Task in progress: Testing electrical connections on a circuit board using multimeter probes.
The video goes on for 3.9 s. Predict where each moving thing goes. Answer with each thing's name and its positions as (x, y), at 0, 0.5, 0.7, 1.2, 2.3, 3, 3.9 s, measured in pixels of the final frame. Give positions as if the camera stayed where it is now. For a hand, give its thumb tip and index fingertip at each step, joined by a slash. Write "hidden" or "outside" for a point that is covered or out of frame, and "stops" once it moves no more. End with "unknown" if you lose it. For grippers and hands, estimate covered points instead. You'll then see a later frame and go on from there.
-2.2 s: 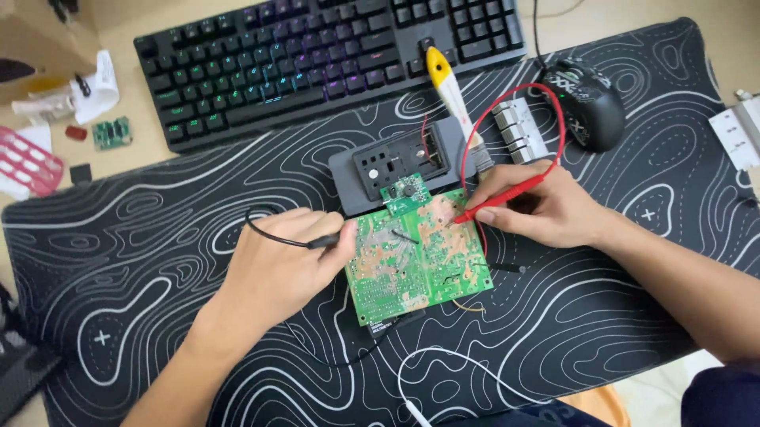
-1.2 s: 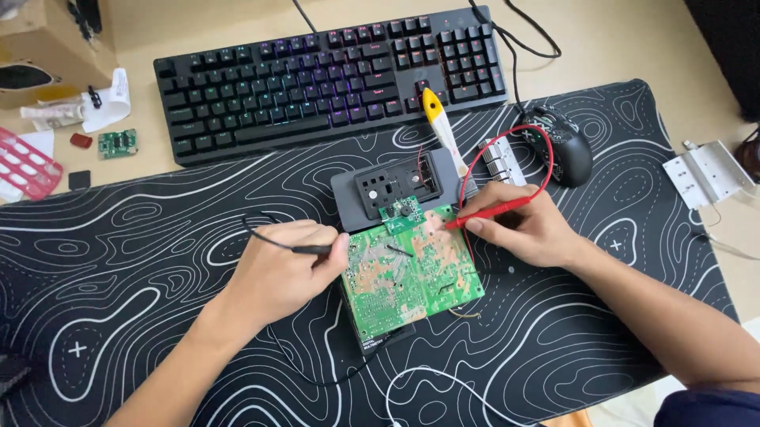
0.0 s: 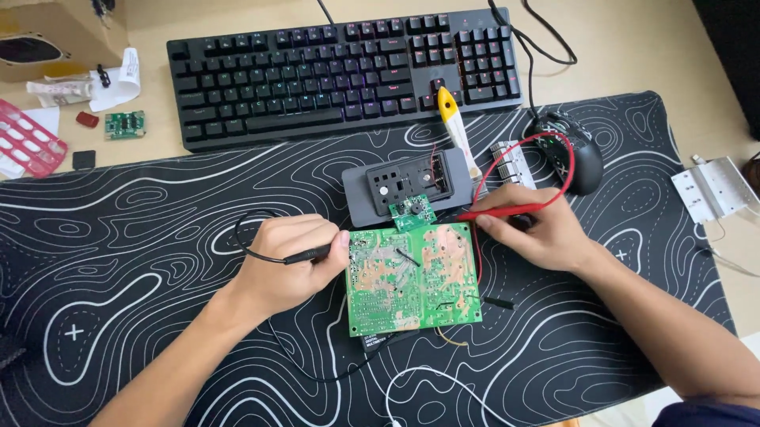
red multimeter probe: (501, 212) (499, 218) (496, 218) (498, 219) (499, 223) (491, 238) (492, 235)
black multimeter probe: (315, 253) (309, 248) (312, 252) (346, 301) (318, 257) (367, 320) (372, 317)
left hand: (344, 231)/(327, 263) (339, 228)/(323, 262) (340, 232)/(321, 266) (373, 272)/(351, 290) (346, 238)/(326, 272) (385, 286)/(353, 312) (395, 291)/(367, 306)
right hand: (478, 217)/(468, 209) (477, 221)/(466, 212) (475, 220)/(463, 210) (476, 223)/(463, 213) (475, 230)/(464, 221) (470, 253)/(463, 248) (465, 246)/(455, 237)

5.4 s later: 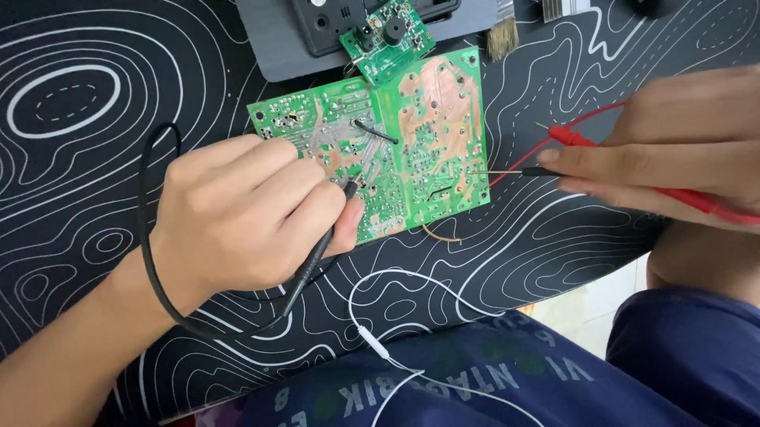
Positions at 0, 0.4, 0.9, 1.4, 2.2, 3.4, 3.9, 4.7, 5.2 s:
red multimeter probe: (641, 174) (601, 178) (576, 171) (586, 164) (518, 197) (521, 195) (638, 43) (509, 106) (514, 114)
black multimeter probe: (324, 241) (326, 243) (329, 243) (328, 245) (326, 243) (326, 246) (303, 230) (310, 220) (314, 222)
small black screwdriver: (537, 172) (526, 175) (520, 173) (518, 162) hidden hidden (529, 179) stops
left hand: (353, 194)/(290, 226) (355, 195)/(291, 225) (358, 190)/(293, 226) (356, 186)/(288, 227) (358, 188)/(291, 224) (354, 190)/(292, 224) (331, 167)/(274, 211) (351, 161)/(285, 190) (354, 166)/(282, 197)
right hand: (580, 200)/(534, 160) (558, 174)/(534, 169) (548, 167)/(540, 163) (525, 153)/(528, 158) (511, 163)/(530, 197) (480, 231)/(493, 178) (639, 110)/(588, 81) (487, 112)/(489, 93) (491, 124)/(493, 99)

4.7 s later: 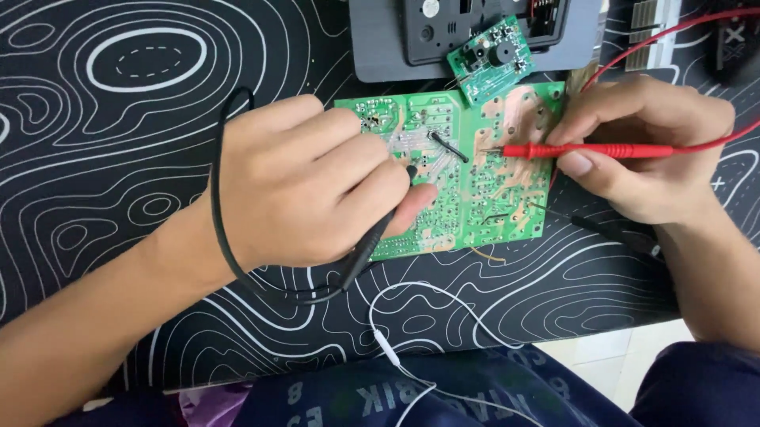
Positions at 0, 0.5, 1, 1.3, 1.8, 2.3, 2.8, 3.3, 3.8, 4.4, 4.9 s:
red multimeter probe: (584, 151) (587, 159) (568, 154) (570, 146) (568, 145) (560, 124) (580, 116) (566, 119) (568, 118) (589, 111) (653, 75)
left hand: (433, 180)/(357, 195) (430, 183)/(352, 201) (428, 183)/(354, 204) (430, 183)/(356, 202) (428, 184)/(356, 202) (425, 176)/(351, 203) (422, 186)/(349, 204) (425, 189)/(345, 209) (427, 186)/(351, 205) (431, 194)/(353, 208) (434, 190)/(352, 212)
right hand: (561, 153)/(565, 134) (561, 164)/(567, 140) (564, 153)/(545, 136) (568, 141)/(549, 132) (566, 146)/(543, 132) (551, 113)/(529, 110) (574, 108)/(545, 104) (563, 112)/(537, 104) (562, 113)/(536, 105) (587, 99)/(557, 98) (644, 65)/(616, 68)

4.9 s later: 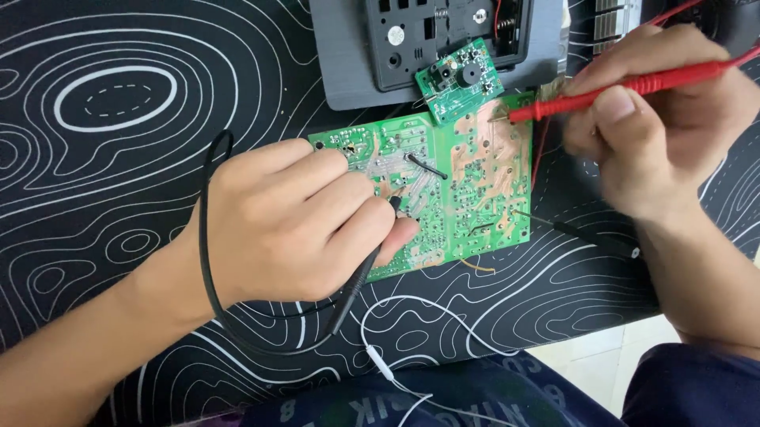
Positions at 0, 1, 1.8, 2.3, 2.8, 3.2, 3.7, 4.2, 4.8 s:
red multimeter probe: (612, 91) (584, 133) (578, 137) (607, 133) (600, 138) (608, 144) (602, 173) (643, 151) (643, 107)
black multimeter probe: (367, 262) (368, 262) (357, 265) (319, 228) (298, 227) (298, 225) (298, 199) (306, 211) (210, 100)
left hand: (413, 213)/(334, 240) (403, 202)/(329, 244) (405, 219)/(334, 238) (377, 190)/(306, 216) (358, 199)/(279, 230) (350, 208)/(280, 241) (352, 206)/(277, 241) (354, 215)/(341, 224) (296, 121)/(210, 185)
right hand: (603, 83)/(577, 86) (575, 124)/(553, 118) (571, 132)/(548, 124) (595, 128)/(569, 122) (590, 133)/(571, 124) (600, 151)/(568, 135) (562, 181)/(561, 181) (574, 172)/(558, 156) (577, 120)/(584, 110)

